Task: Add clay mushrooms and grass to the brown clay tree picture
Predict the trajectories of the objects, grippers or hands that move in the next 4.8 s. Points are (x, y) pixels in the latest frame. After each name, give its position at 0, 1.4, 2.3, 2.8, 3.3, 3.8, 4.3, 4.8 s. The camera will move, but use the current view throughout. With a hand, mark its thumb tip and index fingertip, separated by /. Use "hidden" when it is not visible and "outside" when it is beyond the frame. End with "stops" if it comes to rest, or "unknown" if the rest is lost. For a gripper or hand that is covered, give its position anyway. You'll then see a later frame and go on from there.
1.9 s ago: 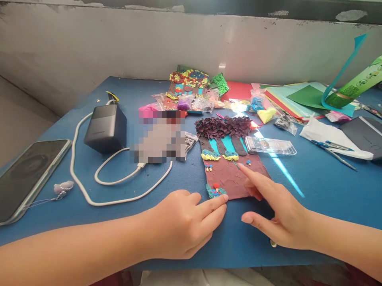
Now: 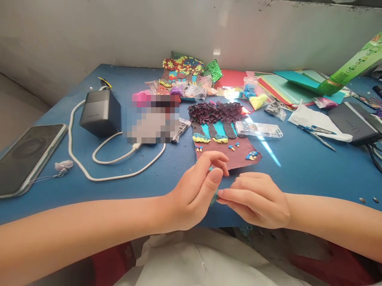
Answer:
teal clay lump: (213, 193) hidden hidden hidden hidden hidden hidden (204, 201)
small teal clay bit: hidden hidden (231, 176) (215, 157) (209, 164) (207, 164) (206, 166) hidden
left hand: (223, 174)/(229, 166) (217, 190)/(219, 183) (214, 194)/(217, 184) (213, 194)/(216, 184) (215, 197)/(212, 185) (212, 194)/(208, 183) (211, 193)/(208, 183) (206, 175)/(213, 185)
right hand: (224, 199)/(219, 196) (235, 176)/(235, 183) (231, 173)/(248, 194) (222, 178)/(218, 159) (219, 185)/(212, 166) (216, 186)/(209, 166) (214, 192)/(207, 170) (219, 194)/(216, 189)

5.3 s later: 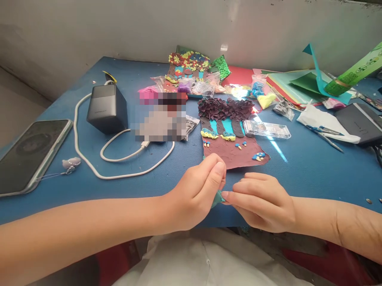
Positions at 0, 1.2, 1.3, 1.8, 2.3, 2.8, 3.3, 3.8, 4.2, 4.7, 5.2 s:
left hand: (223, 164)/(221, 184) (205, 162)/(209, 158) (204, 164)/(210, 158) (207, 169)/(210, 165) (207, 169)/(212, 162) (206, 169)/(211, 163) (206, 170)/(211, 163) (206, 171)/(212, 162) (206, 171)/(212, 162) (219, 171)/(228, 166) (239, 185)/(233, 201)
right hand: (232, 197)/(222, 201) (238, 170)/(255, 186) (238, 170)/(256, 186) (233, 173)/(238, 167) (235, 192)/(229, 167) (234, 193)/(228, 170) (234, 189)/(228, 170) (236, 183)/(229, 166) (236, 182)/(227, 169) (235, 187)/(233, 178) (249, 202)/(238, 206)

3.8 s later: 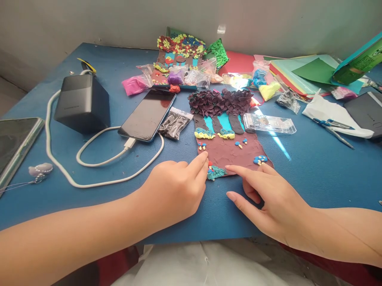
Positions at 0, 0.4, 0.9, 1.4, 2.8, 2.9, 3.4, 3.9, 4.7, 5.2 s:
small teal clay bit: hidden hidden hidden hidden (239, 185) (238, 185) (230, 157) (225, 168) (223, 172) (227, 172)
left hand: (200, 177)/(207, 165) (199, 177)/(207, 165) (213, 181)/(225, 172) (238, 199)/(230, 217) (220, 193)/(205, 199) (220, 193)/(204, 199) (220, 196)/(213, 190) (219, 196)/(221, 180) stops
right hand: (234, 190)/(226, 170) (235, 189)/(225, 173) (234, 198)/(230, 187) (250, 221)/(237, 225) (237, 185)/(252, 198) (234, 184)/(243, 187) (236, 198)/(232, 157) (234, 206)/(230, 171) (232, 207)/(227, 178) (241, 185)/(230, 167)

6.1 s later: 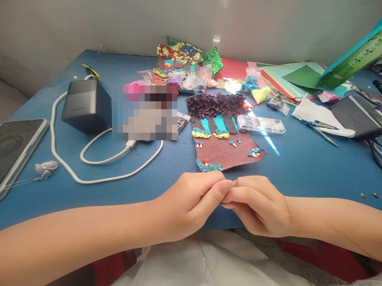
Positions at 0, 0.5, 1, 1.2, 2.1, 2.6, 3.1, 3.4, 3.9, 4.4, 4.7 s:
teal clay lump: (213, 193) (212, 185) (212, 176) (220, 172) (209, 187) (204, 223) (196, 202) (193, 191) (194, 188) (197, 194) (193, 200)
left hand: (227, 182)/(219, 206) (221, 173)/(186, 205) (212, 172)/(227, 166) (223, 185)/(230, 155) (217, 157)/(205, 202) (234, 205)/(208, 228) (216, 195)/(213, 191) (220, 192)/(222, 191) (223, 191)/(225, 193) (218, 197)/(222, 208) (227, 196)/(224, 198)
right hand: (235, 201)/(226, 207) (235, 184)/(228, 182) (242, 172)/(245, 180) (243, 170)/(251, 184) (245, 177)/(232, 180) (239, 173)/(238, 175) (227, 187)/(226, 187) (227, 187)/(229, 187) (223, 193)/(226, 196) (223, 196)/(227, 204) (225, 199)/(229, 202)

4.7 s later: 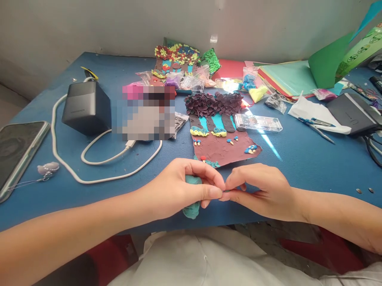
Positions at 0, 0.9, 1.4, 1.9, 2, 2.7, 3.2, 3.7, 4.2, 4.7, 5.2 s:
teal clay lump: (192, 196) (192, 194) (193, 193) (188, 184) (188, 183) (193, 184) (191, 174) hidden hidden hidden hidden
small teal clay bit: hidden hidden hidden hidden hidden hidden hidden (239, 172) (230, 156) (214, 164) (214, 164)
left hand: (224, 192)/(222, 194) (220, 184)/(223, 173) (219, 187)/(221, 178) (219, 176)/(217, 169) (218, 175)/(216, 169) (221, 182)/(214, 180) (214, 163)/(211, 162) (207, 169)/(200, 176) (210, 188)/(197, 193) (209, 183)/(201, 184) (206, 181)/(208, 174)
right hand: (222, 195)/(226, 198) (227, 190)/(224, 194) (227, 189)/(222, 193) (227, 184)/(223, 192) (227, 184)/(223, 192) (226, 177)/(223, 186) (232, 165)/(232, 172) (229, 175)/(254, 183) (232, 191)/(231, 165) (227, 193)/(213, 171) (228, 176)/(216, 170)

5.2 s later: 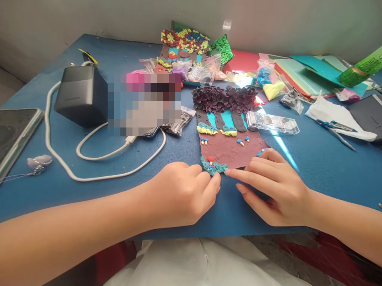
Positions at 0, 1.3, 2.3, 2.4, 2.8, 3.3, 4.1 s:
left hand: (215, 187)/(216, 178) (214, 186)/(215, 178) (214, 185)/(217, 176) (213, 185)/(218, 175) (215, 180)/(219, 168) (216, 180)/(220, 169) (216, 182)/(222, 173)
right hand: (241, 184)/(227, 176) (236, 180)/(224, 172) (234, 177)/(231, 175) (233, 175)/(231, 174) (233, 171)/(228, 172) (231, 169)/(226, 171) (242, 177)/(234, 177)

